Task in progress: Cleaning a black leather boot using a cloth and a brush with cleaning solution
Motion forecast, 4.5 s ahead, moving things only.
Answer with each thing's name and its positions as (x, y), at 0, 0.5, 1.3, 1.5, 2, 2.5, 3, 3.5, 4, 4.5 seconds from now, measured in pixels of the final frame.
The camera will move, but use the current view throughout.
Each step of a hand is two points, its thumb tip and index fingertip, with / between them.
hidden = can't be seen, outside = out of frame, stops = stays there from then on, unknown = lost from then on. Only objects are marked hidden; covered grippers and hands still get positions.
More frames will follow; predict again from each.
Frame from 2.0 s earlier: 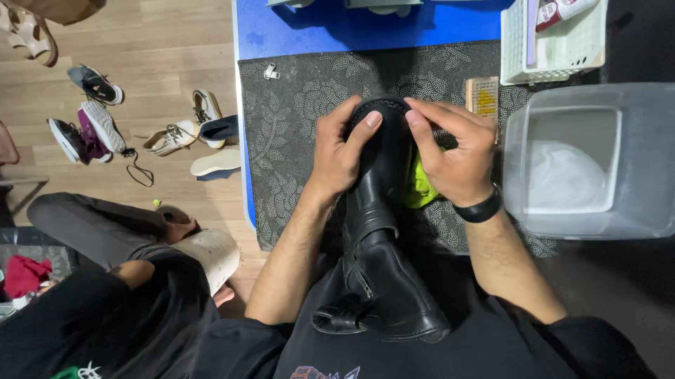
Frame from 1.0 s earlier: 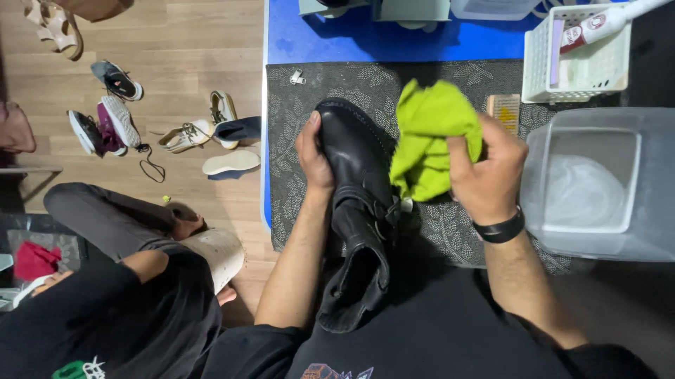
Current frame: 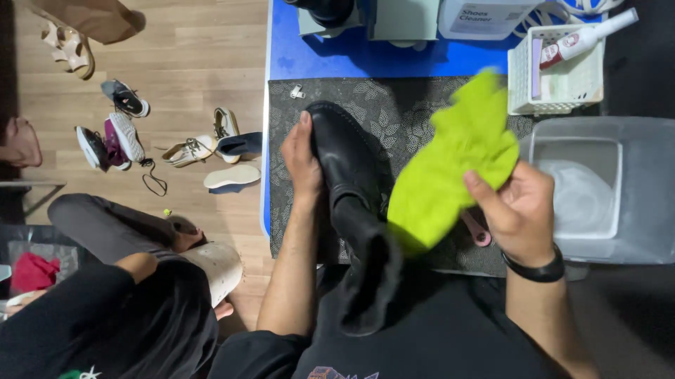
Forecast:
black leather boot: (355, 211) (366, 202) (329, 185) (357, 201) (324, 177) (322, 210) (342, 221) stops
lime green cloth: (454, 163) (412, 114) stops
pink brush with white bristles: (475, 228) (450, 196) (456, 197) (456, 197) (456, 198) (459, 202) (455, 195) stops
left hand: (299, 115)/(314, 131) (354, 100)/(339, 120) (306, 230)/(293, 181) (313, 213)/(305, 187) (301, 196)/(285, 188) (273, 188)/(295, 178) (266, 159)/(322, 152) (287, 111)/(281, 107) (297, 94)/(292, 86) (295, 97)/(292, 98)
right hand: (469, 173)/(463, 164) (448, 216)/(453, 192) (384, 225)/(377, 193) (411, 199)/(415, 194) (439, 225)/(468, 205) (459, 220)/(468, 201) (452, 217)/(461, 199) (447, 207)/(455, 201) stops

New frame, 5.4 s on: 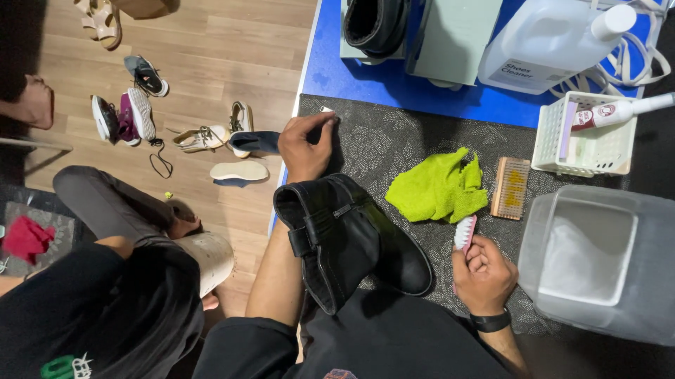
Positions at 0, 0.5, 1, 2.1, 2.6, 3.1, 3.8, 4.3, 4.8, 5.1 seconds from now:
left hand: (330, 120)/(333, 114) (329, 121)/(329, 115) (328, 120)/(327, 110) (330, 121)/(335, 112) (329, 111)/(331, 104) (328, 108)/(328, 98) (333, 111)/(331, 107) (327, 110)/(323, 107) stops

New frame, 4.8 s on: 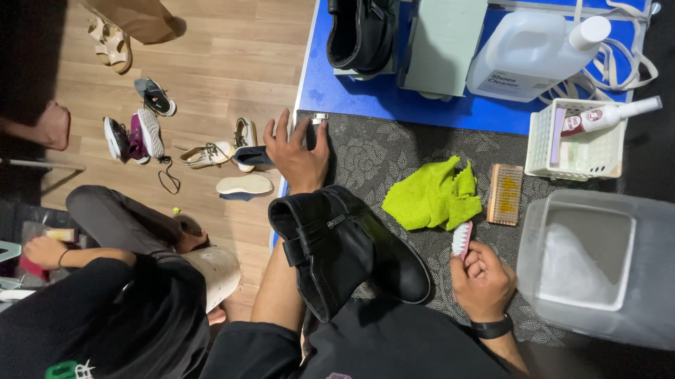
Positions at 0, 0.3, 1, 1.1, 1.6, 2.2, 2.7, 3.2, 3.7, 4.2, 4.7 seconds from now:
left hand: (322, 123)/(309, 121) (321, 124)/(312, 121) (309, 122)/(308, 122) (308, 121)/(308, 122) (305, 117)/(302, 113) (322, 117)/(319, 112) (323, 129)/(326, 123) (319, 128)/(322, 123) stops

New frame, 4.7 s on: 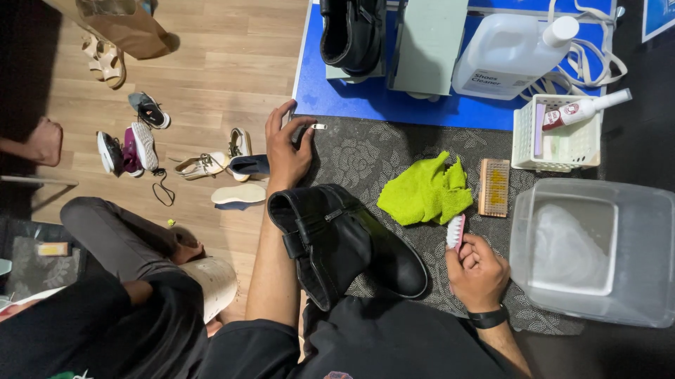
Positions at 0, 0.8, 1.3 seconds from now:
left hand: (310, 129)/(314, 123) (309, 129)/(313, 118) (275, 178)/(276, 166)

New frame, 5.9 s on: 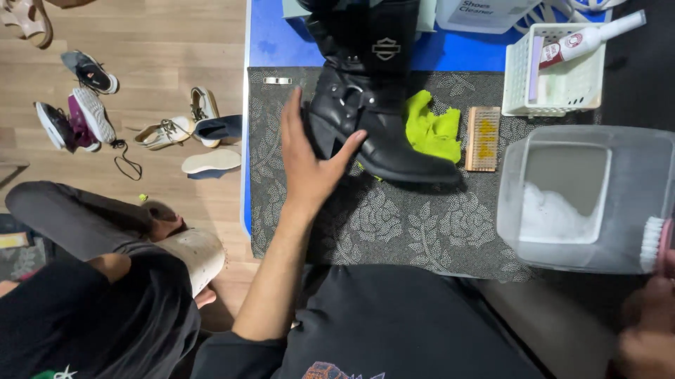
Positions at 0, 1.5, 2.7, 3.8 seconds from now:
black leather boot: (364, 111) (342, 167) (325, 174) (326, 177)
pink brush with white bristles: (658, 247) (614, 252) (496, 208) (513, 207)
left hand: (360, 135)/(297, 88) (302, 141)/(299, 151) (303, 183)/(284, 164) (341, 232)/(250, 163)
right hand: (672, 283)/(659, 259) (618, 272)/(614, 229) (514, 228)/(514, 205) (526, 229)/(525, 199)

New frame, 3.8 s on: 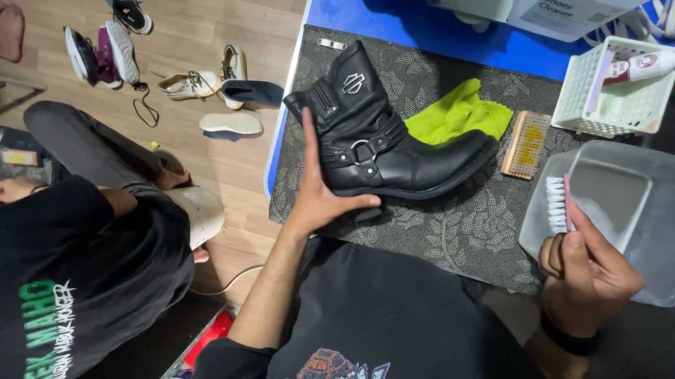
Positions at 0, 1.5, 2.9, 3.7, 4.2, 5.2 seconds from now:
black leather boot: (378, 142) (376, 142) (414, 172) (416, 131) (418, 131) (405, 182)
pink brush with white bristles: (561, 208) (579, 204) (614, 206) outside (645, 292) (622, 285)
left hand: (379, 201)/(303, 113) (367, 208)/(326, 119) (397, 181)/(375, 131) (395, 108)/(370, 95) (400, 97)/(380, 95) (375, 179)/(348, 133)
right hand: (573, 231)/(575, 203) (584, 228)/(592, 186) (620, 224)/(623, 203) outside (656, 320)/(651, 284) (618, 307)/(637, 293)

